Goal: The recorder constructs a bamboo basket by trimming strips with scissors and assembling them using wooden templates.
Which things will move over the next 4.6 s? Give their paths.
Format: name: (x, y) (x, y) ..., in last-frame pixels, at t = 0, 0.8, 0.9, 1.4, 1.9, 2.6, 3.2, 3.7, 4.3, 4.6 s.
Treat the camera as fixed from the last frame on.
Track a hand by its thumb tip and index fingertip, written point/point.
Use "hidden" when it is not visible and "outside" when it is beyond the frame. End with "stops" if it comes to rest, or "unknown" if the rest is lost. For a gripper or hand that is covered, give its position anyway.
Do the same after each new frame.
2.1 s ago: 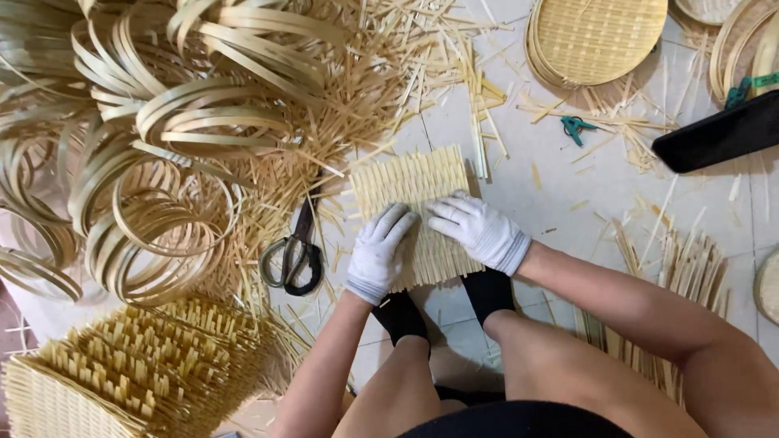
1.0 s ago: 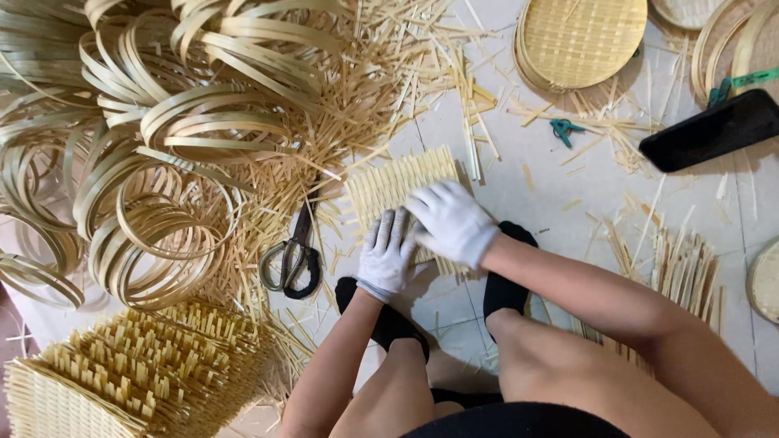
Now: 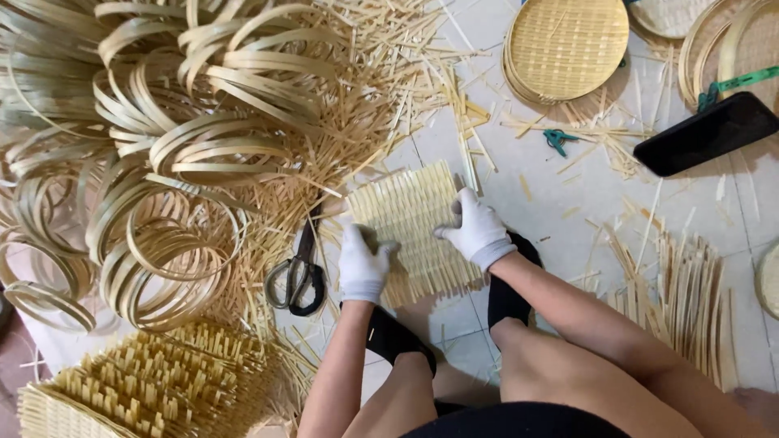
woven bamboo mat: (411, 234) (419, 234) stops
thin bamboo hoop: (184, 230) (184, 230) (184, 230) (195, 240) (233, 241) (423, 245) (428, 239) (417, 229) (423, 232) (424, 234)
left hand: (393, 243)/(367, 235) (392, 242)/(373, 237) (385, 245)/(365, 239) (248, 196)/(248, 199) (222, 302)/(250, 316) (361, 254)/(356, 234) (375, 244)/(366, 228) (374, 241)/(367, 230) (372, 234)/(362, 222) (380, 238)/(366, 217)
right hand: (437, 231)/(460, 207) (446, 237)/(417, 229) (446, 242)/(418, 233) (445, 245)/(427, 234) (436, 252)/(425, 239) (464, 224)/(454, 208) (458, 214)/(460, 197) (450, 211)/(450, 193) stops

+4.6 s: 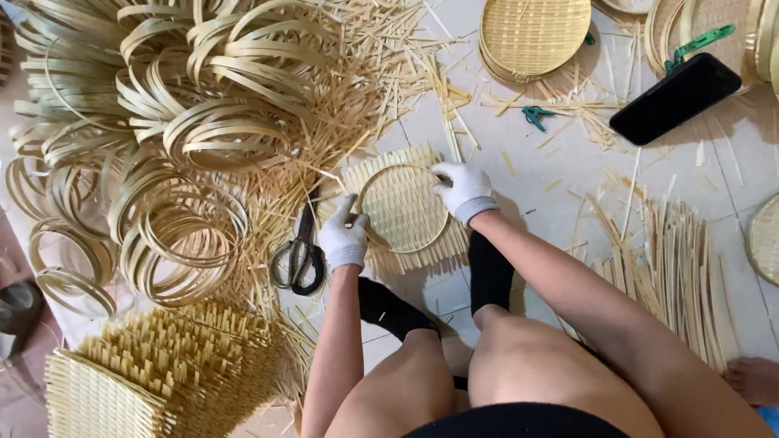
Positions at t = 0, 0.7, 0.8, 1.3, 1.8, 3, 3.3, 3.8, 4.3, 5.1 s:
woven bamboo mat: (403, 209) (403, 209) (403, 209) (409, 218) (411, 225) (409, 230) (405, 228) (414, 244) (407, 221) (402, 233)
thin bamboo hoop: (403, 208) (408, 227) (410, 227) (408, 218) (410, 223) (411, 225) (407, 224) (416, 237) (416, 218) (407, 230)
left hand: (365, 216)/(353, 198) (372, 240)/(366, 218) (372, 239)/(366, 219) (384, 193)/(384, 176) (377, 207)/(387, 185) (384, 188)/(389, 184) (370, 200)/(371, 201) (451, 289)/(457, 299) (391, 243)/(394, 246) (370, 235)/(368, 224)
right hand: (434, 187)/(433, 169) (445, 206)/(444, 192) (445, 207)/(442, 195) (412, 184)/(406, 177) (419, 193)/(404, 179) (393, 173)/(406, 183) (392, 173)/(407, 183) (360, 235)/(369, 225) (390, 163)/(405, 175) (378, 198)/(387, 192)

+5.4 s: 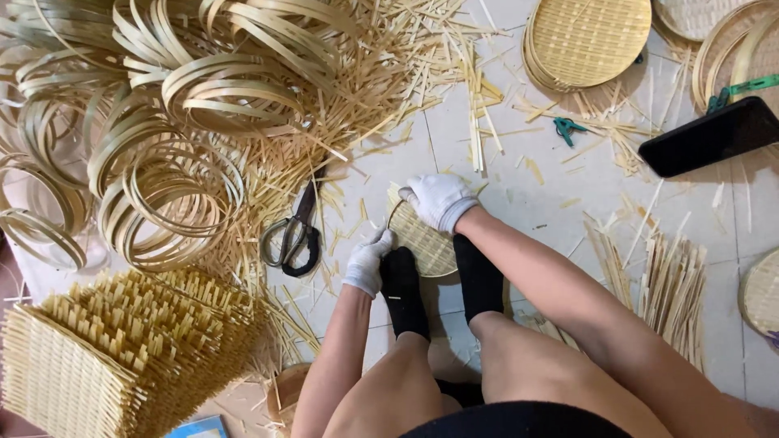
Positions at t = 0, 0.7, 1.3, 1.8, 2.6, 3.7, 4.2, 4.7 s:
woven bamboo mat: (428, 234) (417, 211) (395, 207) (405, 188) (436, 172) (402, 123) (380, 217) (409, 149)
thin bamboo hoop: (430, 231) (420, 211) (396, 210) (406, 191) (435, 209) (407, 167) (410, 197) (407, 188)
round wooden template with block handle: hidden hidden (386, 181) (403, 170) (433, 209) (400, 173) (404, 197) (404, 187)
left hand: (391, 232)/(392, 225) (371, 237)/(346, 212) (386, 222)/(386, 195) (383, 205)/(376, 189) (410, 279)/(400, 262) (340, 234)/(332, 241) (318, 240)/(312, 234) (298, 249)/(275, 227)
right hand: (401, 191)/(410, 190) (417, 169)/(421, 169) (401, 212)/(394, 184) (426, 179)/(428, 167) (451, 241)/(457, 212) (395, 194)/(387, 136) (401, 199)/(398, 150) (449, 197)/(441, 196)

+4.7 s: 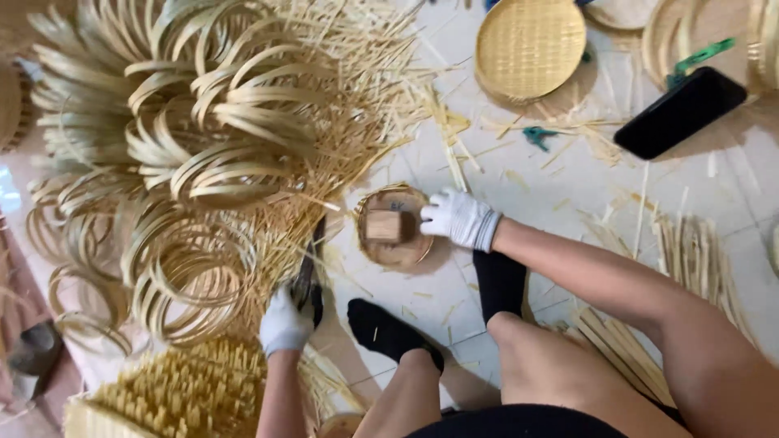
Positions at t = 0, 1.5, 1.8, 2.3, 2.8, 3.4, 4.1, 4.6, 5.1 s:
woven bamboo mat: (389, 192) (436, 226) (432, 224) (422, 222) (429, 224) (425, 219) (423, 216) (411, 211) (411, 227)
thin bamboo hoop: (396, 227) (448, 227) (442, 224) (431, 224) (439, 220) (435, 218) (431, 215) (421, 209) (420, 226)
round wooden template with block handle: (392, 227) (418, 221) (412, 217) (406, 208) (409, 216) (407, 213) (404, 208) (394, 211) (393, 220)
black scissors: (306, 277) (390, 285) (389, 301) (388, 283) (382, 297) (359, 299) (379, 295) (374, 299) (373, 289)
left hand: (309, 302)/(286, 286) (398, 309)/(398, 283) (392, 324)/(389, 310) (398, 305)/(392, 285) (392, 318)/(387, 304) (373, 319)/(370, 296) (391, 315)/(384, 305) (378, 318)/(375, 310) (383, 310)/(384, 291)
right hand: (436, 229)/(428, 230) (452, 236)/(436, 194) (451, 236)/(423, 200) (436, 235)/(409, 188) (437, 238)/(424, 185) (445, 223)/(424, 180) (439, 229)/(414, 175) (421, 233)/(400, 164) (418, 242)/(403, 203)

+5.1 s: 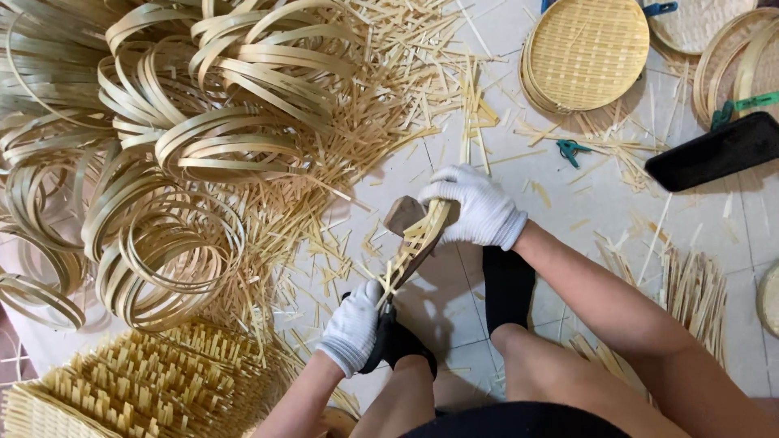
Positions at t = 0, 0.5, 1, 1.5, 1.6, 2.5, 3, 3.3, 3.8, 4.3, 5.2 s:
woven bamboo mat: (427, 226) (433, 219) (434, 219) (432, 225) (430, 228) (429, 235) (428, 238) (424, 240) (435, 238) (424, 234) (418, 247)
thin bamboo hoop: (437, 226) (442, 219) (441, 219) (441, 225) (439, 228) (436, 233) (432, 236) (426, 240) (436, 238) (427, 233) (421, 247)
round wooden template with block handle: (409, 217) (410, 212) (410, 215) (409, 218) (407, 219) (410, 216) (408, 223) (408, 224) (411, 224) (408, 222) (406, 235)
black scissors: (388, 296) (375, 307) (378, 309) (385, 300) (389, 291) (384, 305) (381, 308) (366, 317) (382, 314) (380, 304) (366, 312)
left hand: (382, 309)/(384, 288) (371, 325)/(366, 315) (372, 325)/(368, 309) (378, 319)/(383, 283) (385, 308)/(385, 275) (376, 326)/(370, 310) (378, 321)/(372, 305) (366, 331)/(362, 330) (375, 329)/(373, 318) (375, 327)/(372, 303) (366, 333)/(361, 319)
right hand: (433, 244)/(423, 200) (444, 239)/(430, 192) (438, 240)/(427, 193) (436, 246)/(429, 203) (438, 242)/(429, 204) (430, 255)/(425, 202) (437, 250)/(434, 217) (434, 250)/(428, 212) (435, 249)/(434, 218) (426, 248)/(427, 208) (429, 256)/(424, 218)

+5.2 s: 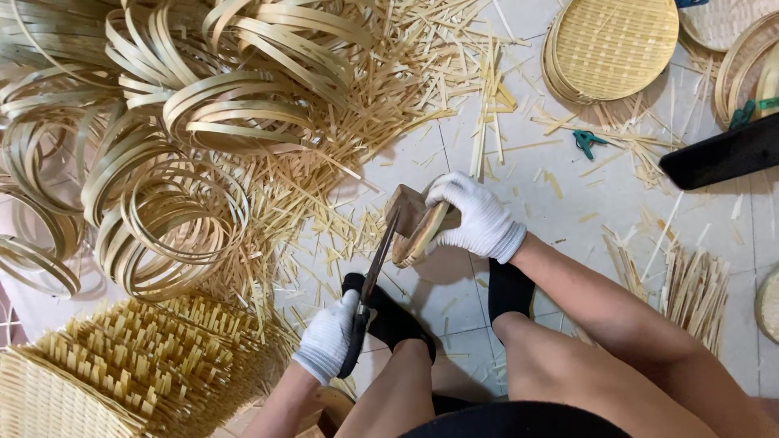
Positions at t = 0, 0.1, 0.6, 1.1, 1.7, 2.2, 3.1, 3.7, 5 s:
thin bamboo hoop: (427, 232) (429, 230) (434, 234) (430, 232) (431, 227) (464, 211) (418, 226) (426, 232) (427, 237)
round wooden template with block handle: (413, 219) (411, 217) (420, 227) (408, 223) (410, 216) (460, 210) (420, 234) (427, 241) (332, 229)
black scissors: (365, 296) (372, 296) (337, 309) (379, 298) (382, 297) (361, 320) (300, 296) stops
left hand: (365, 316)/(360, 302) (369, 314)/(361, 298) (347, 319)/(333, 319) (370, 319)/(367, 294) (381, 314)/(375, 289) (351, 329)/(342, 326) (373, 223)/(379, 209) (399, 207)/(408, 212) (349, 234)/(324, 218)
right hand: (434, 241)/(433, 203) (434, 244)/(431, 206) (441, 259)/(437, 213) (425, 245)/(428, 209) (427, 251)/(429, 201) (482, 195)/(492, 161) (446, 217)/(429, 189) (442, 200)/(439, 202) (433, 195)/(430, 197)

